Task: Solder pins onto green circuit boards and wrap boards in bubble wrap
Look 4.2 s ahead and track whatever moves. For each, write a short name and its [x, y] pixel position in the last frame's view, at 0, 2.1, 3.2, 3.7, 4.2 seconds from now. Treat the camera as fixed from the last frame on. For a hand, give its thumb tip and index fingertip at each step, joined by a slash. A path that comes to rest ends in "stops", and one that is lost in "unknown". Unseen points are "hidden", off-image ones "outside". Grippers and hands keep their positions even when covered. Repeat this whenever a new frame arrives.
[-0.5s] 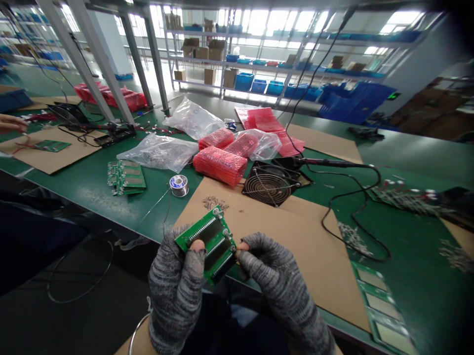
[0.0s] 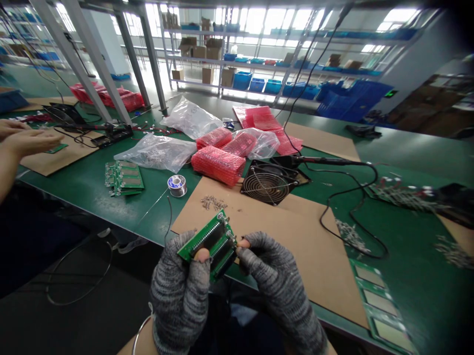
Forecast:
green circuit board with three displays: [212, 247] [218, 251] hidden [203, 226] [203, 226]
green circuit board with three displays: [380, 303] [380, 303] [418, 305] [441, 336] [383, 313]
right hand: [239, 249]/[238, 250] [249, 251]/[249, 252] [388, 315]/[411, 308] [430, 354]/[436, 342] [384, 351]/[385, 328]

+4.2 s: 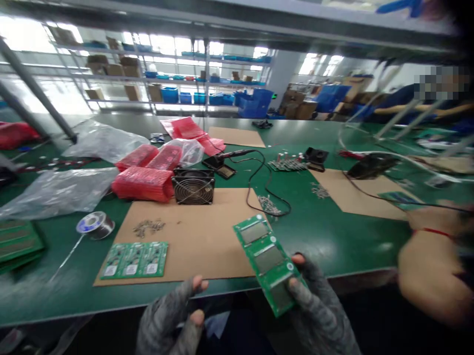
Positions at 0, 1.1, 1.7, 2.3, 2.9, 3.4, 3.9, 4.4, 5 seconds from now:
green circuit board with three displays: [270, 262] [16, 345] outside [83, 333] [82, 345] [89, 344] [101, 329] [66, 351] [86, 340]
small metal pin: hidden hidden [164, 207] [147, 268] [149, 272] stops
left hand: [193, 308]/[193, 279] [73, 320]/[86, 303] [76, 318]/[92, 285] [118, 328]/[117, 303] [124, 329]/[129, 299] [124, 337]/[125, 309] [132, 337]/[131, 319] [113, 343]/[112, 320] [121, 341]/[114, 328]
right hand: [285, 288]/[285, 268] [156, 216]/[163, 208] [165, 210]/[165, 212] [150, 270]/[153, 269] [152, 277]/[157, 273] [151, 278]/[157, 273] [149, 275]/[156, 270] [150, 281]/[156, 277] [150, 280]/[156, 276]

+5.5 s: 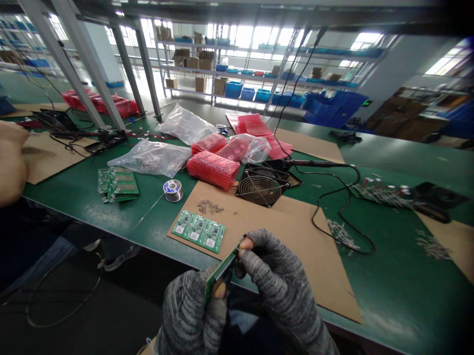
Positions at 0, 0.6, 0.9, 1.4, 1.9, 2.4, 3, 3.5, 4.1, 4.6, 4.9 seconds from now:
green circuit board with three displays: [223, 272] [186, 270] [170, 265] [172, 261] [183, 254] [198, 261] [189, 252] [199, 245] [208, 257] [209, 252] [208, 253]
small metal pin: hidden hidden hidden hidden [206, 247] [220, 255] [221, 249] [222, 243] [227, 250] [225, 249] [223, 247]
left hand: [213, 287]/[216, 276] [175, 263]/[177, 244] [161, 259]/[163, 241] [161, 257]/[162, 243] [174, 251]/[176, 235] [192, 257]/[195, 239] [180, 237]/[182, 231] [193, 248]/[191, 233] [200, 258]/[198, 240] [204, 263]/[204, 261] [203, 264]/[204, 261]
right hand: [242, 249]/[241, 249] [234, 208]/[230, 203] [216, 211]/[214, 212] [210, 209]/[210, 212] [208, 245]/[212, 248] [221, 258]/[225, 259] [228, 212]/[226, 212] [223, 245]/[226, 246] [229, 252]/[232, 253] [226, 251]/[228, 249] [223, 248]/[226, 248]

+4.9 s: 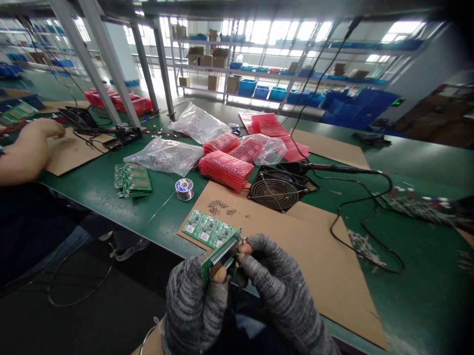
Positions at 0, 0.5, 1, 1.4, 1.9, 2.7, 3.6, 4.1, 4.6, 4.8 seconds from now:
green circuit board with three displays: [222, 258] [211, 263] [183, 253] [182, 248] [181, 251] [182, 249] [202, 247] [211, 254] [214, 256] [215, 256]
small metal pin: hidden hidden hidden hidden hidden hidden [240, 244] [238, 270] stops
left hand: [217, 270]/[218, 266] [201, 264]/[202, 252] [172, 253]/[178, 239] [172, 248]/[177, 233] [169, 249]/[175, 236] [169, 247]/[174, 240] [187, 251]/[196, 235] [200, 260]/[207, 242] [206, 252]/[204, 229] [210, 255]/[208, 234]
right hand: [238, 254]/[240, 255] [246, 259]/[246, 250] [241, 211]/[235, 210] [237, 213]/[233, 214] [228, 202]/[229, 202] [231, 197]/[231, 197] [241, 247]/[244, 247] [240, 274]/[248, 273] [242, 275]/[241, 274] [241, 274]/[241, 274]

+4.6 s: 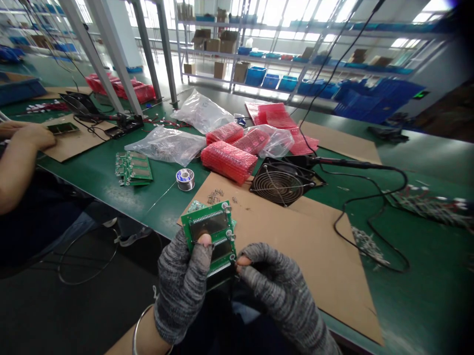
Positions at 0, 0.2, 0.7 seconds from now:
left hand: [204, 242]/[203, 219] [207, 244]/[206, 224] [207, 245]/[208, 231]

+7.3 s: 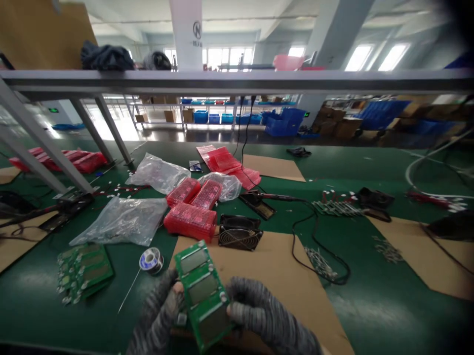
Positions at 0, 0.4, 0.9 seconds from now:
green circuit board with three displays: [204, 293] [251, 309] [259, 293]
left hand: [172, 296]/[178, 279] [177, 322]/[171, 308] [163, 322]/[154, 303]
right hand: [229, 315]/[223, 316] [272, 336]/[266, 332] [287, 303]/[279, 298]

